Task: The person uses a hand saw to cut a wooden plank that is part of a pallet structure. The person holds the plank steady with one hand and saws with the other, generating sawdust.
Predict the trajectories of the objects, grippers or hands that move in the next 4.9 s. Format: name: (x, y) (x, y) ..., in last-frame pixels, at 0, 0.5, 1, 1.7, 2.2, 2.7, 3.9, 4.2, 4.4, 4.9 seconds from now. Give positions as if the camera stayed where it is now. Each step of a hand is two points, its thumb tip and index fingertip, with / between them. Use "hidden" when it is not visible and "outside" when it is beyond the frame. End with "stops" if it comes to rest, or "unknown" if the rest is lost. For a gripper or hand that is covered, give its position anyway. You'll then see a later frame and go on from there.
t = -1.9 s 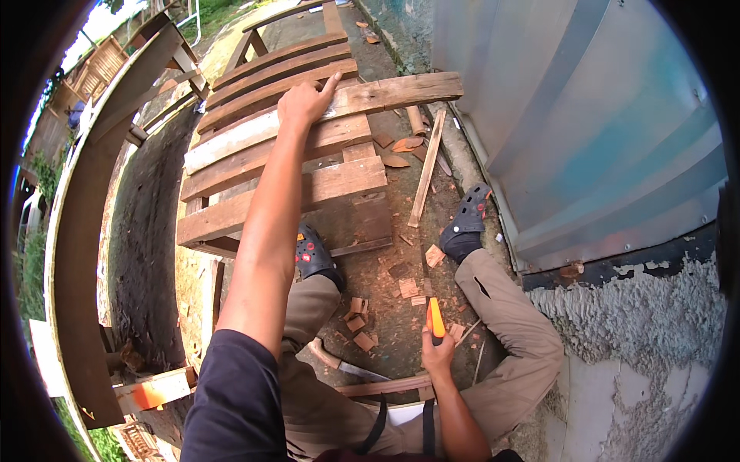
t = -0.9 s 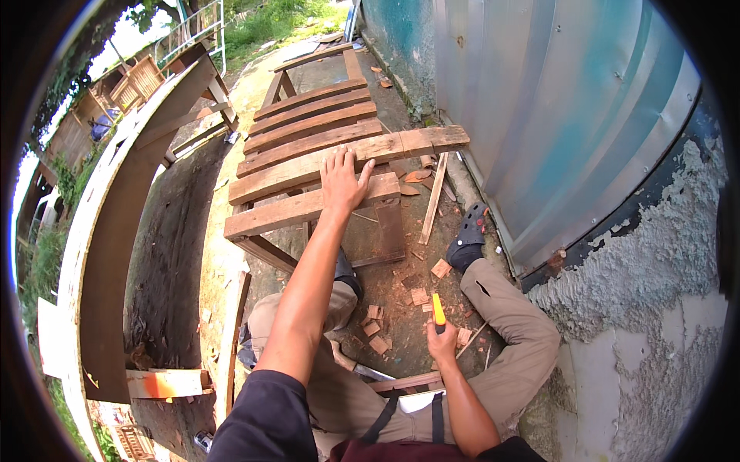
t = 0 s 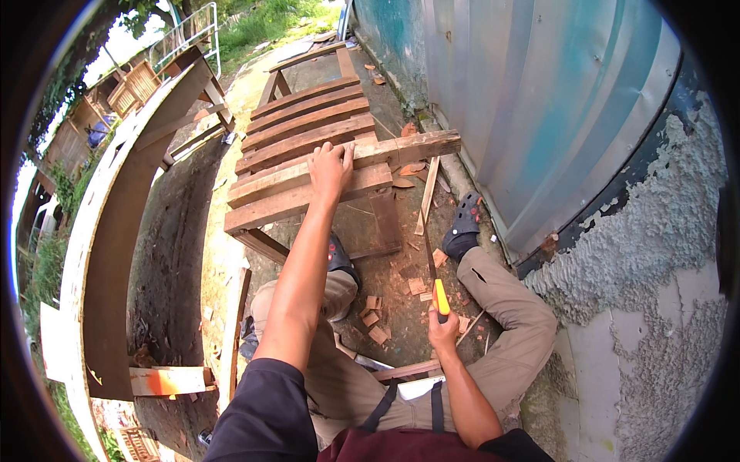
hand saw with orange-yellow handle: (435, 273) (434, 249) (426, 238) (414, 201) (420, 220) (402, 134) (441, 250) (430, 233) (430, 227) (433, 256)
left hand: (354, 149)/(343, 155) (371, 159)/(348, 148) (367, 143)/(345, 148) (374, 166)/(338, 147) (378, 169)/(343, 148) (376, 157)/(347, 145) stops
right hand: (431, 308)/(433, 313) (435, 312)/(435, 321) (427, 294)/(428, 300) (415, 232)/(420, 244) (426, 262)/(427, 275) (400, 164)/(404, 175) (454, 323)/(457, 327) (433, 291)/(438, 297) (429, 278)/(437, 282) (433, 308)/(442, 310)

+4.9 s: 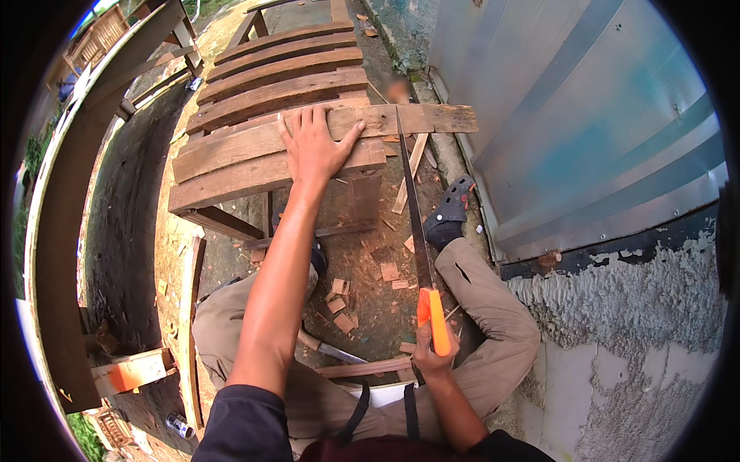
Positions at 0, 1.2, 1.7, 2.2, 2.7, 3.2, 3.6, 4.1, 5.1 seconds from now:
hand saw with orange-yellow handle: (422, 256) (413, 162) (411, 132) (422, 257) (416, 191) (408, 104) (417, 261) (424, 255) (437, 265)
right hand: (417, 321)/(426, 321) (406, 208)/(405, 222) (412, 179)/(412, 190) (421, 321)/(419, 321) (414, 244)/(413, 249) (407, 150)/(406, 163) (410, 331)/(411, 333) (418, 338)/(419, 348) (427, 346)/(425, 347)

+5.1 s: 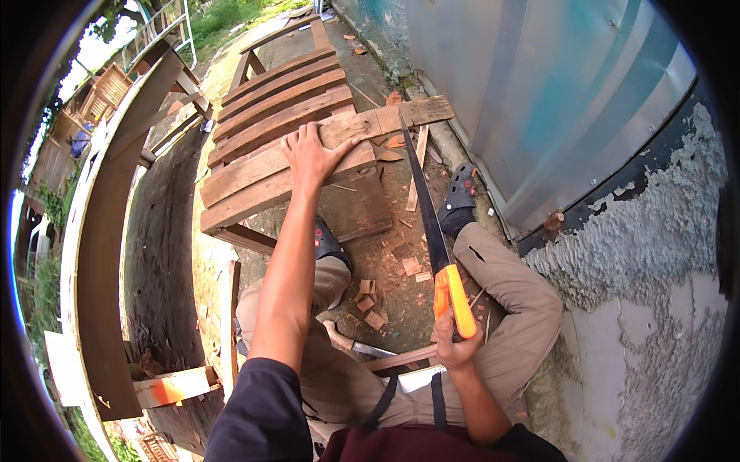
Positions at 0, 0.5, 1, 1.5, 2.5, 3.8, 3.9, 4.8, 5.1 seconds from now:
hand saw with orange-yellow handle: (436, 243) (418, 211) (393, 147) (401, 167) (387, 135) (376, 95) (379, 99) (402, 183) (412, 180)
left hand: (354, 139)/(316, 125) (357, 140)/(317, 125) (360, 140)/(322, 126) (357, 139)/(322, 125) (355, 138)/(321, 124) (359, 137)/(324, 125) (358, 137)/(323, 125) (353, 138)/(325, 127) (358, 140)/(330, 129)
right hand: (438, 319)/(439, 322) (428, 279)/(432, 287) (398, 196)/(402, 204) (406, 213)/(409, 222) (389, 174)/(393, 183) (378, 127)/(384, 140) (378, 133)/(385, 146) (406, 240)/(409, 249) (416, 232)/(416, 234)

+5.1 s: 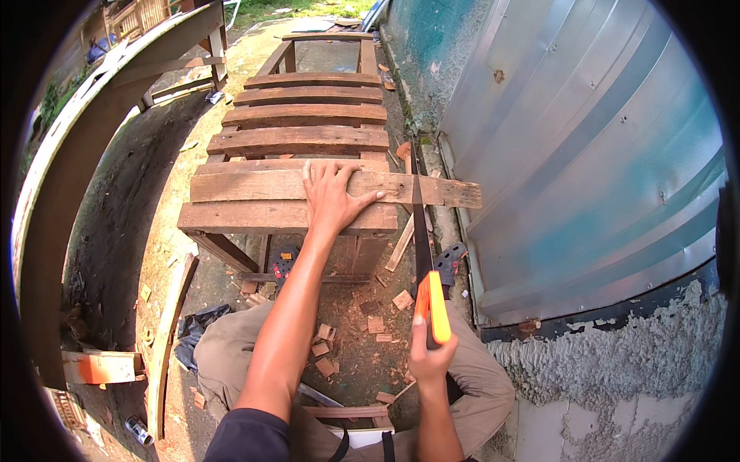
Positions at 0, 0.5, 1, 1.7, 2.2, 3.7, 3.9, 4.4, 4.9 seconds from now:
hand saw with orange-yellow handle: (424, 260) (415, 302) (417, 180) (420, 179) (416, 239) (422, 199) (419, 207) (419, 365) (420, 378)
long wooden plank: (336, 186) (332, 185) (340, 181) (350, 182) (340, 184) (347, 182) (340, 184) (342, 185) (344, 255)
left hand: (380, 195)/(354, 171) (376, 192)/(351, 168) (377, 192)/(351, 167) (375, 189)/(348, 163) (375, 192)/(348, 167) (379, 191)/(351, 165) (376, 190)/(349, 163) (354, 182)/(326, 157) (281, 182)/(292, 184)
right hand: (414, 312)/(411, 312) (407, 366)/(405, 367) (409, 222)/(408, 233) (404, 220)/(404, 227) (408, 283)/(407, 292) (407, 248)/(405, 262) (406, 252)/(404, 264) (411, 422)/(413, 423) (408, 417)/(407, 418)

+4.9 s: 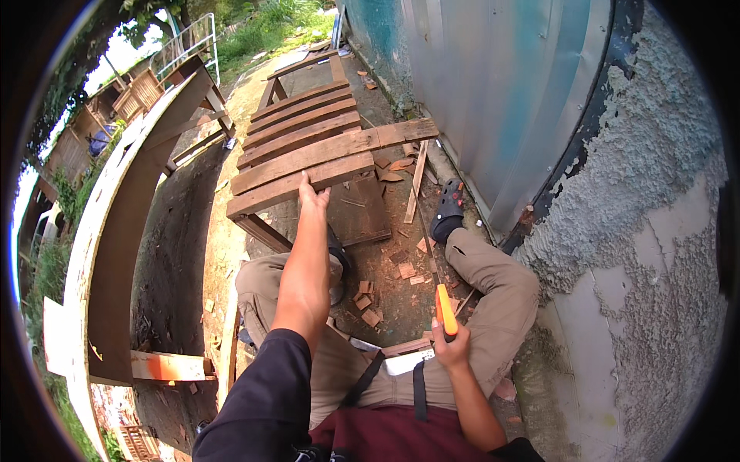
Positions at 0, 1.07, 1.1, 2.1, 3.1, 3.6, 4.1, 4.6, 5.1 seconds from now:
hand saw with orange-yellow handle: (437, 281) (419, 269) (420, 267) (412, 241) (404, 164) (420, 257) (411, 230) (389, 151) (418, 240)
long wooden plank: (335, 148) (335, 148) (335, 148) (349, 191) (355, 187) (357, 191) (356, 187) (348, 189) (354, 195)
slatted wooden bench frame: (301, 139) (305, 166) stops
left hand: (302, 170)/(312, 172) (322, 231)/(322, 230) (322, 223)/(321, 220) (350, 162)/(343, 169) (354, 162)/(345, 168) (348, 165)/(341, 168) (351, 164)/(344, 169) (354, 162)/(345, 167) (350, 170)/(342, 175)
right hand: (436, 322)/(437, 327) (418, 327)/(423, 331) (417, 326)/(422, 331) (409, 286)/(413, 294) (405, 195)/(412, 213) (418, 303)/(417, 307) (409, 274)/(412, 280) (396, 183)/(401, 195) (421, 281)/(421, 290)

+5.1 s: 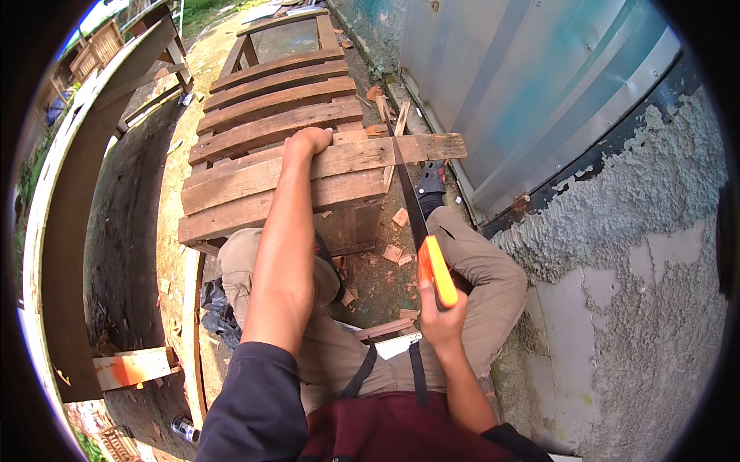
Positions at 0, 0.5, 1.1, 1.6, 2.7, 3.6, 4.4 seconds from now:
hand saw with orange-yellow handle: (420, 223) (417, 235) (407, 187) (402, 135) (407, 156) (405, 175) (414, 214)
right hand: (424, 269)/(421, 278) (420, 292)/(417, 297) (408, 232)/(409, 242) (402, 179)/(403, 190) (400, 195)/(407, 197) (405, 218)/(410, 219) (414, 263)/(420, 266)

